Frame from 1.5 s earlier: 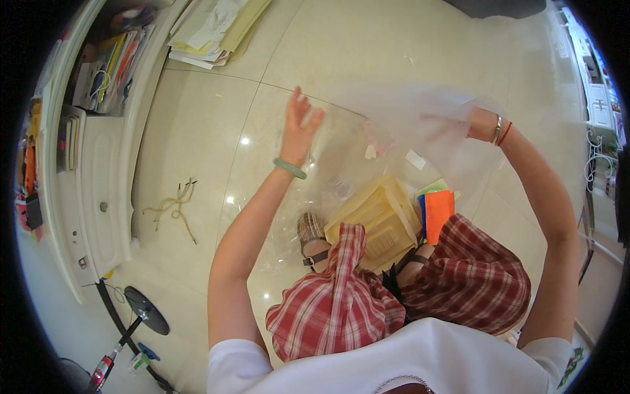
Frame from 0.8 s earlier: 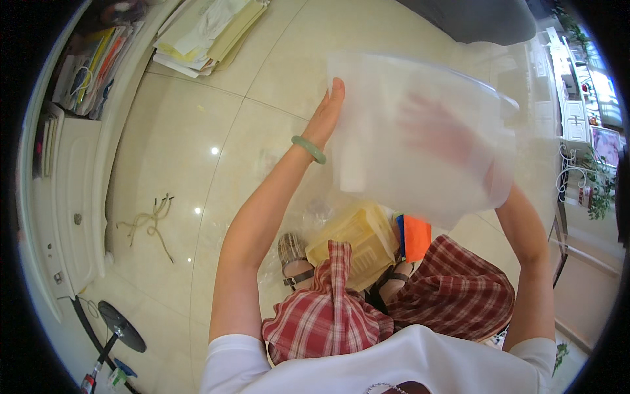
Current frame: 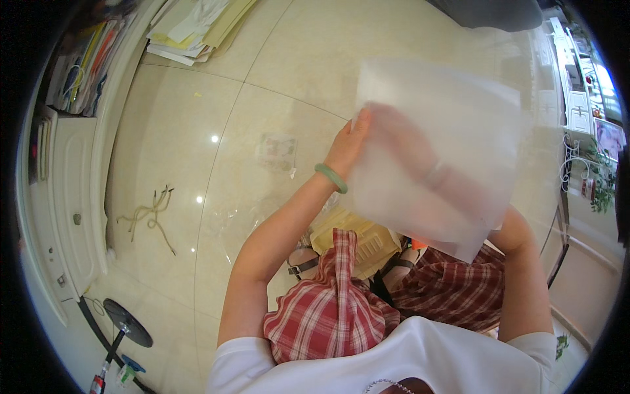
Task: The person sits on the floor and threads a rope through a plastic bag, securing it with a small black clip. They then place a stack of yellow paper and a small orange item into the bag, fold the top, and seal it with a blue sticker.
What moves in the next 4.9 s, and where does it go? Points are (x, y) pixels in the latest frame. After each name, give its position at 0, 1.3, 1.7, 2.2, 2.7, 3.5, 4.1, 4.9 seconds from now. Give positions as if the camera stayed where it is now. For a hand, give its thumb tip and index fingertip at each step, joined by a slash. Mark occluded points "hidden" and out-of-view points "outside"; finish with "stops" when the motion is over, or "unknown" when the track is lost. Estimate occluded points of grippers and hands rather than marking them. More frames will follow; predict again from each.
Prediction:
frosted plastic bag with white strip: (433, 158) (367, 130) (361, 137) (361, 133) (364, 122) (356, 134) (361, 137) (364, 114)
frosted plastic bag: (438, 153) (371, 128) (366, 135) (366, 130) (368, 118) (360, 130) (366, 133) (377, 108)
left hand: (357, 113)/(367, 122) (275, 128)/(249, 91) (327, 180)/(328, 167) (305, 161)/(293, 157) (314, 156)/(320, 140) (302, 115)/(297, 117) (310, 138)/(312, 131) (309, 112)/(303, 105)
right hand: (379, 125)/(363, 111) (419, 177)/(405, 168) (404, 156)/(411, 147) (423, 143)/(430, 137) (429, 134)/(420, 123) (406, 180)/(405, 171) (418, 135)/(408, 124) (445, 115)/(433, 112)

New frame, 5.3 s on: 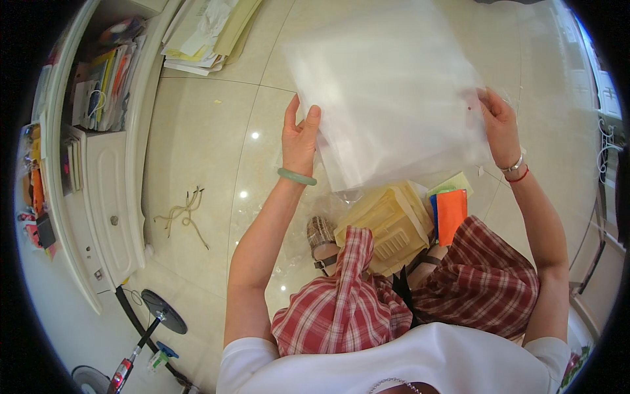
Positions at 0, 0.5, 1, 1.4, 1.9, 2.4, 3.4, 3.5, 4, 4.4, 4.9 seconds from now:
frosted plastic bag with white strip: (374, 101) (346, 107) (294, 104) stops
frosted plastic bag: (394, 94) (456, 81) (408, 88) (449, 69) (464, 89) (433, 96) (285, 111) (283, 115) (329, 59) hidden hidden
left hand: (314, 106)/(301, 96) (281, 119)/(269, 109) (318, 138)/(304, 105) (380, 107)/(399, 97) (383, 143)/(401, 138) (382, 131)/(401, 126) (253, 135)/(253, 136) (249, 135)/(252, 137) (259, 138)/(234, 131) (289, 219)/(264, 197) (362, 224)/(364, 196)
right hand: (472, 98)/(462, 93) (531, 78)/(521, 69) (455, 122)/(446, 116) (449, 120)/(451, 118) (459, 88)/(450, 67) (461, 107)/(453, 70) (354, 89)/(355, 92) (351, 91)/(352, 94) (401, 44)/(398, 49) (446, 162)/(444, 131) (402, 216)/(415, 183)

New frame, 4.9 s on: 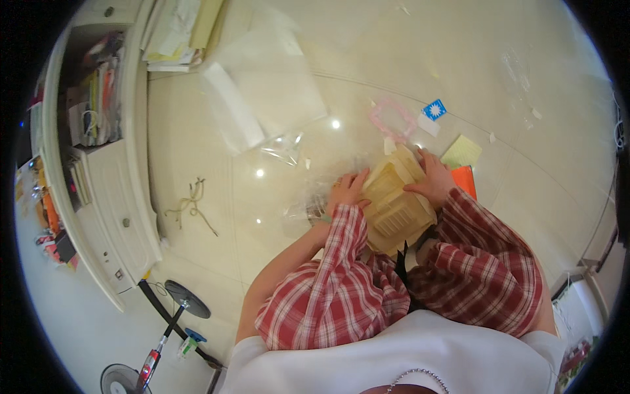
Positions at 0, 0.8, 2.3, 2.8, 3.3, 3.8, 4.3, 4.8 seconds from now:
frosted plastic bag with white strip: (266, 91) (266, 91) (270, 128) (327, 185) (348, 216) (327, 176) (376, 171) (360, 209)
yellow plastic trays: (394, 200) (464, 139) (384, 126) (429, 143) (397, 197) (395, 249) (377, 256) (361, 199)
left hand: (366, 199)/(365, 169) (365, 106)/(367, 73) (359, 178)/(376, 145) (407, 199)/(415, 191) (307, 172)/(302, 133) (306, 169)/(317, 158) (355, 159)/(346, 159) (331, 160)/(326, 158)
right hand: (406, 189)/(420, 153) (508, 128)/(503, 111) (432, 104)/(423, 99) (465, 147)/(454, 129) (452, 242)/(434, 203) (456, 289)/(424, 259) (433, 286)/(405, 262) (369, 206)/(366, 175)

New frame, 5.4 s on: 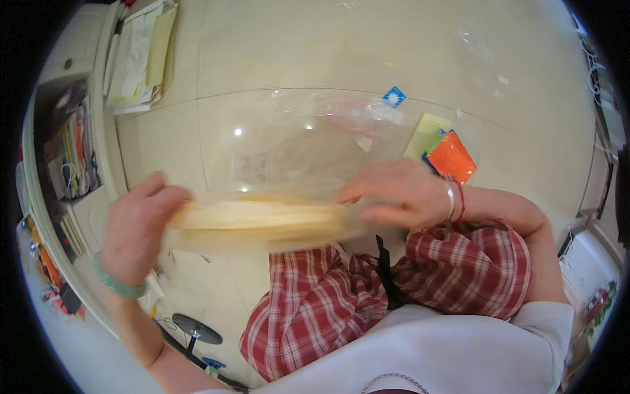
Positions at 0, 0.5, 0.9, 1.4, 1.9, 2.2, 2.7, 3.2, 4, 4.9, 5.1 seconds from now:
frosted plastic bag with white strip: (266, 219) (225, 193) (290, 164) (275, 164) (282, 163) (289, 165) (280, 172) (288, 170) (303, 171) (317, 176) (317, 176)
yellow plastic trays: (264, 221) (219, 198) (285, 165) (277, 167) (291, 163) (297, 166) (283, 176) (293, 172) (302, 173) (319, 179) (319, 179)
orange, green and blue paper stack: (451, 158) (440, 160) (466, 92) (245, 41) (108, 86) (115, 69) (109, 70) stops
pale yellow paper sheet: (426, 136) (426, 136) (426, 136) (426, 136) (426, 136) (426, 136) (426, 136) (426, 136) (420, 155) (110, 113) (112, 111)
left hand: (175, 218)/(178, 210) (170, 155)/(165, 153) (199, 149)/(193, 151) (228, 87)/(232, 96) (112, 91)/(122, 88) (119, 69)/(123, 72) (113, 102)/(113, 109) (189, 128)/(216, 123) (368, 181)/(377, 161) (125, 114)/(130, 110) (124, 116)/(126, 112)
right hand: (365, 209)/(344, 187) (450, 171)/(457, 150) (474, 108)/(476, 92) (287, 45)/(288, 46) (288, 102)/(286, 86) (300, 110)/(288, 89) (279, 145)/(256, 111) (285, 198)/(252, 173) (430, 158)/(440, 132) (338, 66)/(347, 67) (353, 72)/(358, 70)

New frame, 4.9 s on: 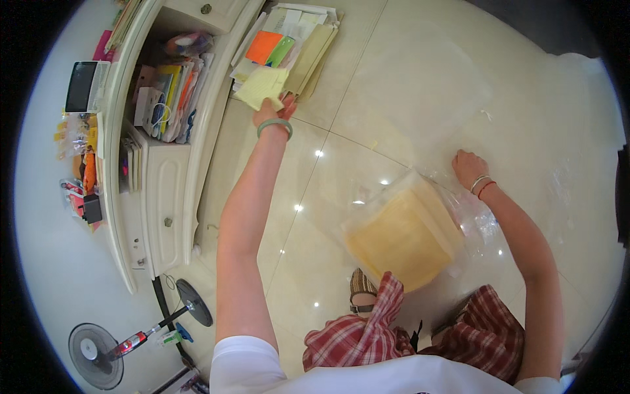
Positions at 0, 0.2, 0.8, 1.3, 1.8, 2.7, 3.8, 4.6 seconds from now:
frosted plastic bag with white strip: (404, 231) (404, 231) (404, 231) (397, 236) (392, 232) (407, 254) (388, 241) (423, 248)
yellow plastic trays: (404, 236) (404, 236) (404, 236) (400, 238) (397, 234) (409, 259) (405, 232) (429, 257)
clear wrapper with pink print: (472, 219) (472, 219) (472, 219) (472, 219) (472, 219) (439, 227) (429, 280) hidden
crumpled clear plastic film: (561, 195) (561, 195) (561, 195) (548, 189) (509, 237) (483, 249) (453, 261) hidden
large clear plastic wrapper: (442, 188) (442, 188) (442, 188) (442, 188) (442, 188) (406, 218) (449, 252) hidden
left hand: (270, 97)/(272, 95) (261, 95)/(261, 92) (291, 117)/(295, 136) (422, 217)/(430, 200) (401, 237)/(411, 233) (402, 266)/(414, 262) (407, 302)/(413, 299) (414, 304)/(423, 301)
right hand: (455, 160)/(460, 162) (462, 169)/(465, 168) (456, 166)/(456, 164) (529, 190)/(547, 174) (496, 203)/(509, 182) (478, 234)/(472, 220) (419, 286)/(407, 269) (442, 261)/(435, 253)

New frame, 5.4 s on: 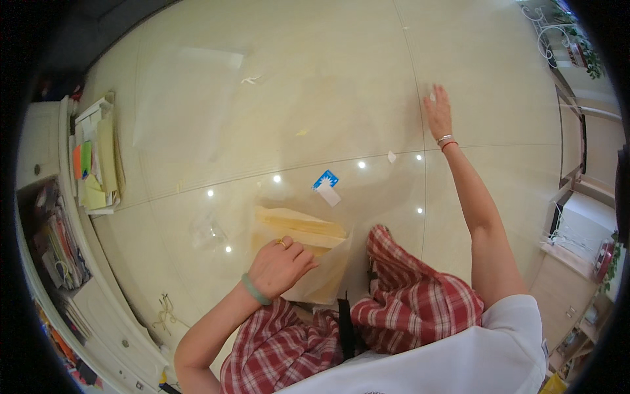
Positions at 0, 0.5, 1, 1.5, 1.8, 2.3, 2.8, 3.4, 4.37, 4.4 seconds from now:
frosted plastic bag with white strip: (300, 251) (302, 246) (288, 251) (282, 254) (283, 262) (280, 265) (280, 263) stops
yellow plastic trays: (303, 246) (304, 241) (299, 245) (293, 247) (295, 254) stops
blue card with white starburst: (326, 181) (326, 181) (326, 181) (326, 181) (326, 181) (326, 181) (326, 181) (311, 176) (309, 185) (309, 185)
white paper label: (329, 195) (329, 195) (329, 195) (329, 195) (329, 195) (329, 195) (329, 195) (313, 184) (320, 219) (319, 230)
white paper scrap: (433, 96) (337, 175) stops
left hand: (312, 267)/(305, 260) (316, 274)/(313, 266) (322, 279)/(319, 271) (321, 281)/(327, 268) (319, 296)/(331, 282) (311, 306)/(323, 290) (309, 298)/(322, 283) (313, 291)/(325, 277) (309, 293)/(318, 280) (310, 293)/(319, 280)
right hand: (419, 98)/(427, 84) (377, 111)/(380, 86) (284, 84)/(287, 55) (283, 164)/(267, 145) (285, 169)/(273, 158) (320, 182)/(307, 172) (338, 186)/(326, 162) (320, 189)/(308, 167) (320, 227)/(318, 211) (318, 237)/(314, 221)

